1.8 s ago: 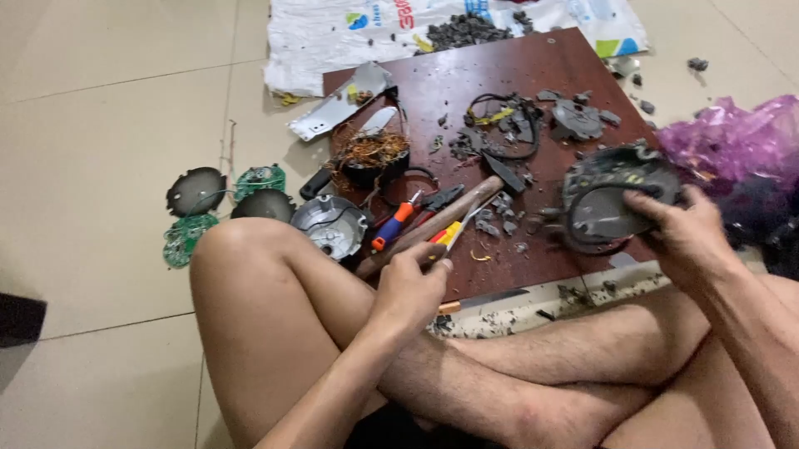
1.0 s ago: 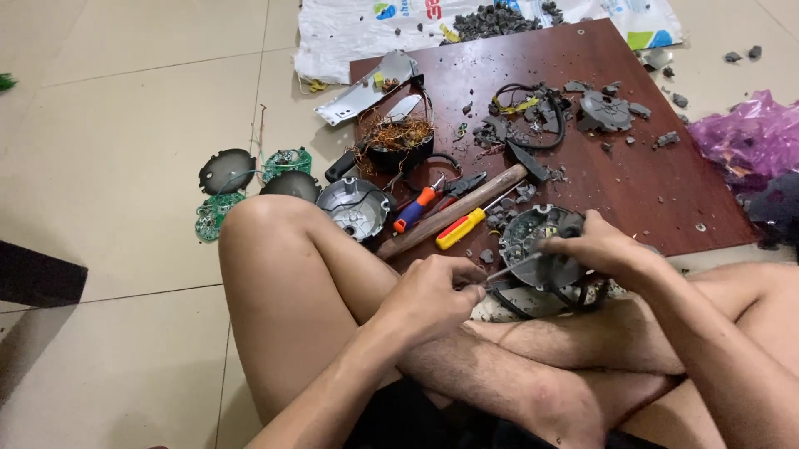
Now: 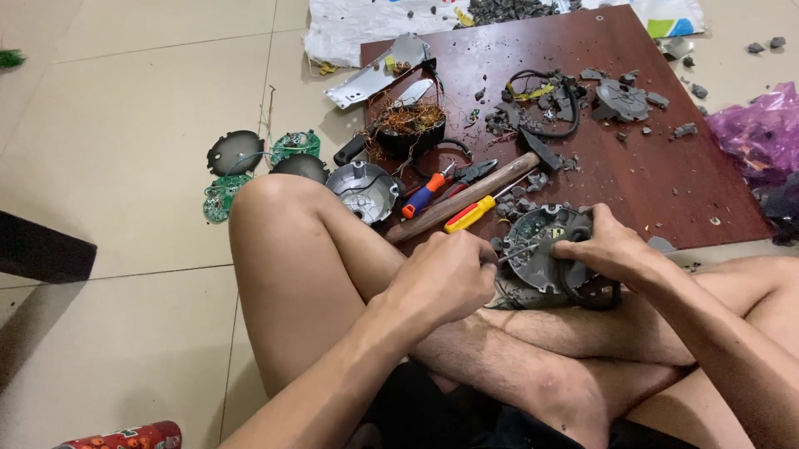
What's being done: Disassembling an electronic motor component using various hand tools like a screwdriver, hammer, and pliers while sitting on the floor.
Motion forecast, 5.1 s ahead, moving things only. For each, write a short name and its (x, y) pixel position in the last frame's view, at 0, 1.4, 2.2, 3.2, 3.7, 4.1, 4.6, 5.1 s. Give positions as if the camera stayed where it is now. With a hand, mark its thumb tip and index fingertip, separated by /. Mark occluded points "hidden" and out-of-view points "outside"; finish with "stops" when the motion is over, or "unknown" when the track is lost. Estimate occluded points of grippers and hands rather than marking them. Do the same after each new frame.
round gray motor housing with black cable: (553, 249) (573, 233) (570, 245) (569, 248) (588, 233) (587, 240) (578, 249) (579, 249)
dark-handled screwdriver: (504, 258) (552, 255) (534, 252) (541, 257) (545, 259) (541, 254) hidden hidden
left hand: (486, 271)/(495, 281) (535, 306)/(537, 300) (514, 261)/(511, 262) (542, 291)/(534, 300) (532, 279)/(538, 273) (524, 282)/(530, 270) (515, 277)/(515, 283) (520, 266)/(514, 274)
right hand: (555, 248)/(585, 217) (579, 235)/(621, 230) (574, 245)/(612, 227) (577, 253)/(584, 216) (597, 230)/(623, 218) (593, 241)/(627, 205) (584, 251)/(607, 234) (585, 251)/(603, 222)

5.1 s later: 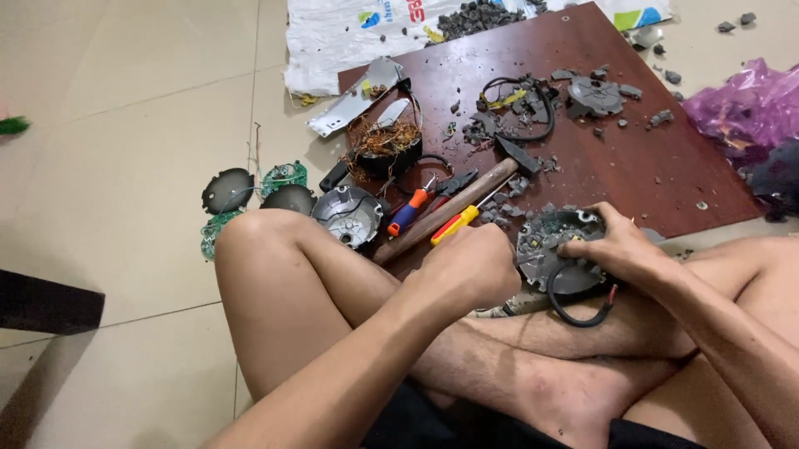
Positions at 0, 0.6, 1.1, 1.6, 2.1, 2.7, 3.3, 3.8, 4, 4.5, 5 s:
dark-handled screwdriver: hidden hidden (531, 273) (536, 271) (540, 269) (503, 271) (505, 273) (503, 267) (507, 256) hidden hidden
left hand: (492, 276)/(489, 285) (513, 263)/(502, 262) (514, 317)/(527, 313) (550, 299)/(545, 312) (534, 303)/(538, 289) (483, 291)/(491, 284) (483, 295)/(492, 289) (478, 291)/(489, 275) (478, 279)/(497, 278) (487, 257)/(497, 260) (513, 253)/(507, 254)
right hand: (567, 252)/(583, 221) (573, 256)/(576, 220) (570, 248)/(577, 227) (568, 249)/(579, 225) (572, 240)/(592, 222) (541, 260)/(562, 225) (552, 201)/(573, 214) (550, 261)/(566, 225) (551, 262)/(566, 224) (552, 261)/(565, 220) (554, 255)/(564, 216)

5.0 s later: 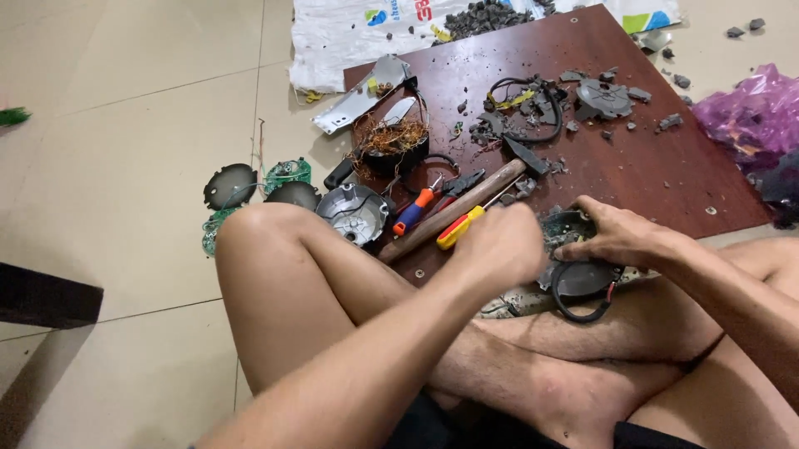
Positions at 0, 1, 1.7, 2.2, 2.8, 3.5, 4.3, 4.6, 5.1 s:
round gray motor housing with black cable: (574, 253) (572, 254) (561, 261) (560, 259) (556, 257) (555, 261) (561, 264) (558, 262) (577, 260)
dark-handled screwdriver: hidden hidden (521, 222) (528, 219) (495, 251) (483, 263) (485, 265) (489, 262) (494, 259)
left hand: (525, 256)/(519, 257) (490, 258)/(488, 264) (490, 226)/(484, 222) (499, 222)/(491, 223) (482, 273)/(495, 264) (464, 288)/(481, 276) (459, 290)/(473, 274) (481, 256)/(482, 262) (529, 240)/(533, 247)
right hand: (565, 258)/(575, 219) (571, 256)/(580, 224) (548, 268)/(553, 224) (548, 264)/(548, 223) (549, 259)/(553, 209) (540, 247)/(546, 228) (554, 213)/(585, 191) (540, 267)/(562, 222) (543, 265)/(560, 218)

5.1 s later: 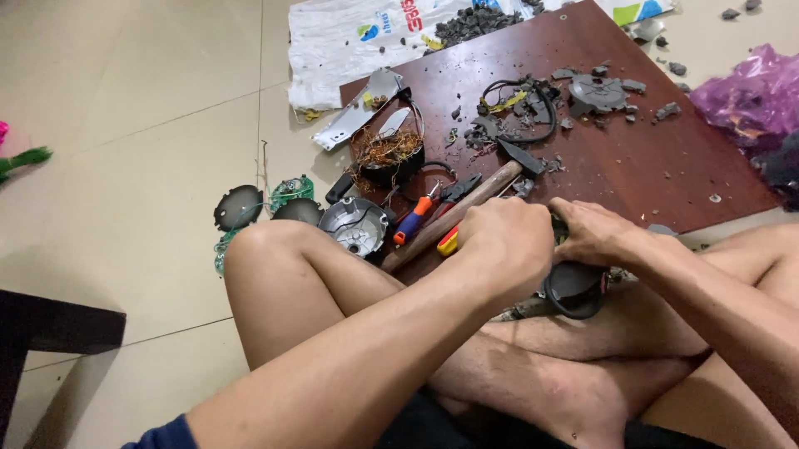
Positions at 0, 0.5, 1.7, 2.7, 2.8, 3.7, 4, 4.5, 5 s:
round gray motor housing with black cable: (572, 256) (552, 255) (553, 256) (546, 262) (546, 262) (546, 260) (545, 262) (558, 261) (558, 250)
dark-handled screwdriver: (484, 261) (489, 257) (450, 228) (501, 261) (502, 260) (492, 278) (496, 276) (515, 272) (533, 267)
left hand: (518, 240)/(522, 246) (467, 284)/(479, 283) (451, 249)/(455, 237) (479, 273)/(493, 274) (480, 274)/(495, 275) (466, 283)/(477, 276) (478, 296)/(490, 284) (506, 266)/(500, 270) (528, 299)/(524, 299)
right hand: (538, 263)/(552, 215) (540, 259)/(552, 216) (532, 253)/(545, 217) (547, 249)/(550, 223) (547, 248)/(551, 225) (544, 240)/(559, 228) (537, 240)/(555, 231) (560, 235)/(580, 232) (575, 226)/(601, 223)

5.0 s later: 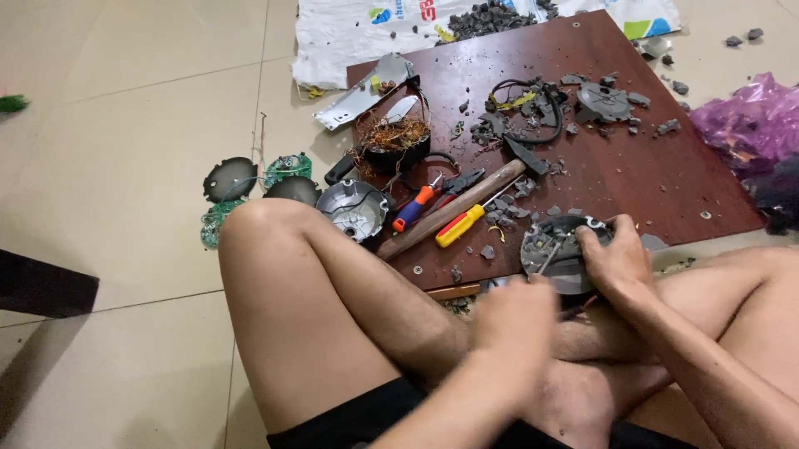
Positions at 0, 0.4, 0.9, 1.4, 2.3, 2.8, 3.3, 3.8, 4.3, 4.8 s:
round gray motor housing with black cable: (566, 254) (566, 255) (568, 256) (564, 256) (581, 259) (564, 252) (571, 253) (570, 230) (572, 253) (570, 258)
dark-handled screwdriver: (543, 267) (553, 263) (511, 258) (514, 265) (522, 271) (526, 275) (531, 267) (535, 259) (540, 252) hidden
left hand: (535, 298)/(530, 298) (548, 288)/(554, 280) (486, 280)/(504, 278) (479, 292)/(501, 275) (559, 226)/(547, 233) (514, 304)/(516, 290) (529, 274)/(524, 281) (580, 271)/(570, 276) (520, 286)/(527, 280) (526, 259)/(524, 263)
right hand: (586, 232)/(610, 233) (582, 233)/(603, 232) (563, 244)/(586, 220) (590, 220)/(591, 221) (593, 202)/(589, 212) (592, 206)/(591, 221) (596, 206)/(594, 226) (588, 214)/(585, 234) (602, 208)/(599, 229) (586, 212)/(579, 228)

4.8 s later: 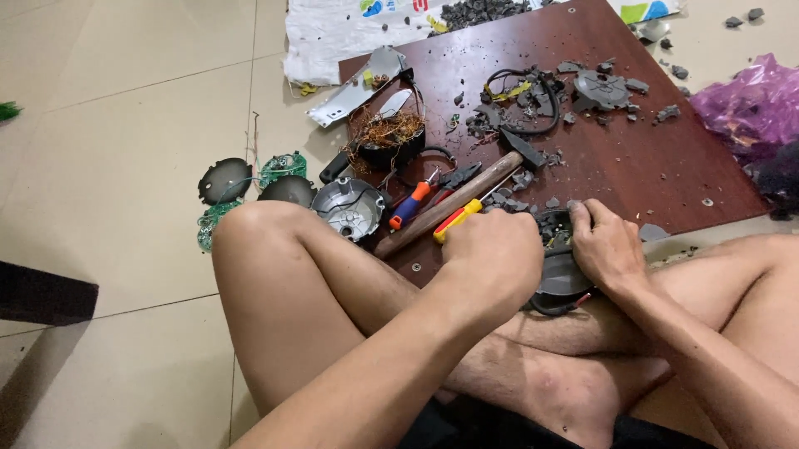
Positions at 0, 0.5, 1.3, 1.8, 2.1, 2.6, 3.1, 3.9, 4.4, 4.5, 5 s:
dark-handled screwdriver: hidden hidden (534, 247) (521, 254) (520, 256) (519, 260) (517, 257) (526, 231) (529, 265) (522, 266) (516, 269)
left hand: (515, 259)/(514, 262) (524, 263)/(522, 272) (523, 290)/(527, 279) (497, 255)/(500, 257) (510, 233)/(509, 242) (508, 285)/(524, 274) (500, 278)/(511, 265) (487, 235)/(490, 250) (519, 302)/(525, 284) (508, 295)/(520, 280) (499, 292)/(512, 292)
right hand: (575, 207)/(569, 224) (570, 209)/(563, 219) (589, 203)/(588, 223) (573, 205)/(568, 213) (571, 205)/(565, 215) (577, 201)/(571, 215) (583, 203)/(581, 226) (571, 206)/(567, 226) (580, 207)/(581, 230) (582, 207)/(583, 231) (572, 212)/(569, 230)

